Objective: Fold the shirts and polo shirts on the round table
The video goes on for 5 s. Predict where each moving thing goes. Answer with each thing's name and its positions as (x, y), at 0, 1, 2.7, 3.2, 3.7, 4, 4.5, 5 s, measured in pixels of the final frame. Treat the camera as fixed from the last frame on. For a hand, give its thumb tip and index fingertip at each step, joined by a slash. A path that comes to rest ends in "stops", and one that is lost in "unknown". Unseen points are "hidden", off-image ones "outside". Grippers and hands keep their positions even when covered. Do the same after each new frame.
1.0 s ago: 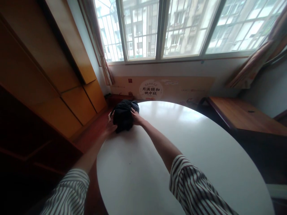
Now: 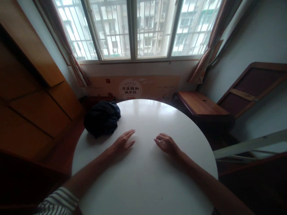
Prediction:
black polo shirt: hidden hidden (126, 117) (158, 141) (155, 145) (147, 137) (147, 149) (155, 162)
right hand: (155, 140)/(156, 142) (150, 155)/(151, 133) (161, 139)/(160, 125) unknown

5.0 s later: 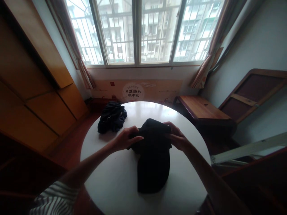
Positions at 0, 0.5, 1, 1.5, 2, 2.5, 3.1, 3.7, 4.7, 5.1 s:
black polo shirt: (153, 152) (155, 165) (154, 162) (155, 134) (154, 132) (145, 133) (152, 144) (151, 154) (151, 148) (153, 148)
left hand: (141, 137)/(138, 135) (143, 141)/(142, 143) (137, 146)/(139, 146) (134, 126)/(131, 118) (132, 130)/(134, 127) (105, 119)/(107, 115) (139, 126)/(137, 120) (143, 124)/(141, 119) (145, 116)/(142, 112) (145, 116)/(142, 112)
right hand: (165, 134)/(163, 125) (155, 139)/(153, 127) (169, 135)/(164, 132) (162, 116)/(164, 114) (159, 146)/(158, 138) (173, 145)/(169, 148) (150, 142)/(149, 134) (150, 130)/(150, 125) (156, 123)/(155, 119) (176, 132)/(167, 123)

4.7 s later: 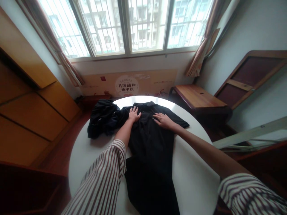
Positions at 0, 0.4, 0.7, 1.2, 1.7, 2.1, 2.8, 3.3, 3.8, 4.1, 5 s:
pile of dark clothes: (104, 119) (104, 119) (104, 119) (104, 119) (104, 119) (104, 119) (104, 119) (98, 116) (97, 119) stops
black polo shirt: (151, 146) (153, 146) (156, 142) (157, 138) (155, 140) (158, 142) (152, 153) (152, 153) (150, 153) (151, 153) (150, 143)
left hand: (141, 113)/(137, 108) (141, 113)/(138, 108) (141, 113)/(138, 108) (140, 116)/(141, 113) (142, 186)/(154, 173) (143, 159)/(149, 152) (114, 136)/(118, 130) (100, 130)/(105, 124) (125, 120)/(123, 116) (106, 105)/(105, 102) (133, 180)/(129, 173)
right hand: (155, 120)/(153, 115) (176, 127)/(166, 119) (176, 118)/(165, 113) (159, 184)/(156, 154) (173, 190)/(167, 174) (192, 181)/(178, 172) (168, 173)/(165, 170) (143, 143)/(140, 134) (143, 143)/(141, 134) (143, 143)/(140, 135) (173, 187)/(160, 182)

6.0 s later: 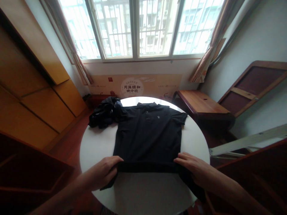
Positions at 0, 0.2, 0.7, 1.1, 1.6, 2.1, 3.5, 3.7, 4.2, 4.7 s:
black polo shirt: (148, 137) (149, 143) (146, 146) (146, 142) (148, 142) (147, 141) (148, 143) (148, 144) stops
left hand: (115, 167)/(124, 166) (117, 160)/(119, 168) (142, 115)/(140, 111) unknown

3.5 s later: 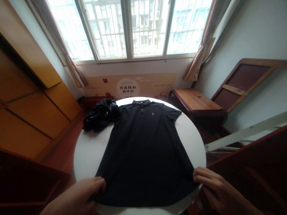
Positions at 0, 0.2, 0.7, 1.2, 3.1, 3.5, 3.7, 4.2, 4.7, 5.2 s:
left hand: (92, 202)/(98, 200) (120, 169)/(118, 170) (140, 140)/(141, 133) (140, 141)/(142, 133) (141, 141)/(142, 132) (141, 142)/(142, 133) (137, 135)/(138, 130) (120, 113)/(115, 112) (119, 117)/(118, 112) (126, 109)/(125, 109)
right hand: (201, 182)/(196, 186) (185, 134)/(183, 133) (173, 107)/(172, 108) (172, 116)/(177, 117) unknown

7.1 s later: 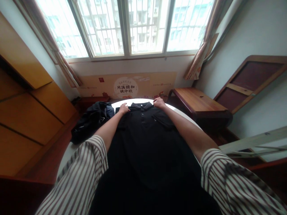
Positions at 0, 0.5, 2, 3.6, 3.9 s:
black polo shirt: (145, 152) (145, 150) (148, 166) (146, 160) (147, 161)
left hand: (127, 106)/(127, 103) (129, 105)/(130, 104) outside outside outside
right hand: (154, 104)/(153, 103) (154, 103)/(154, 102) outside outside outside

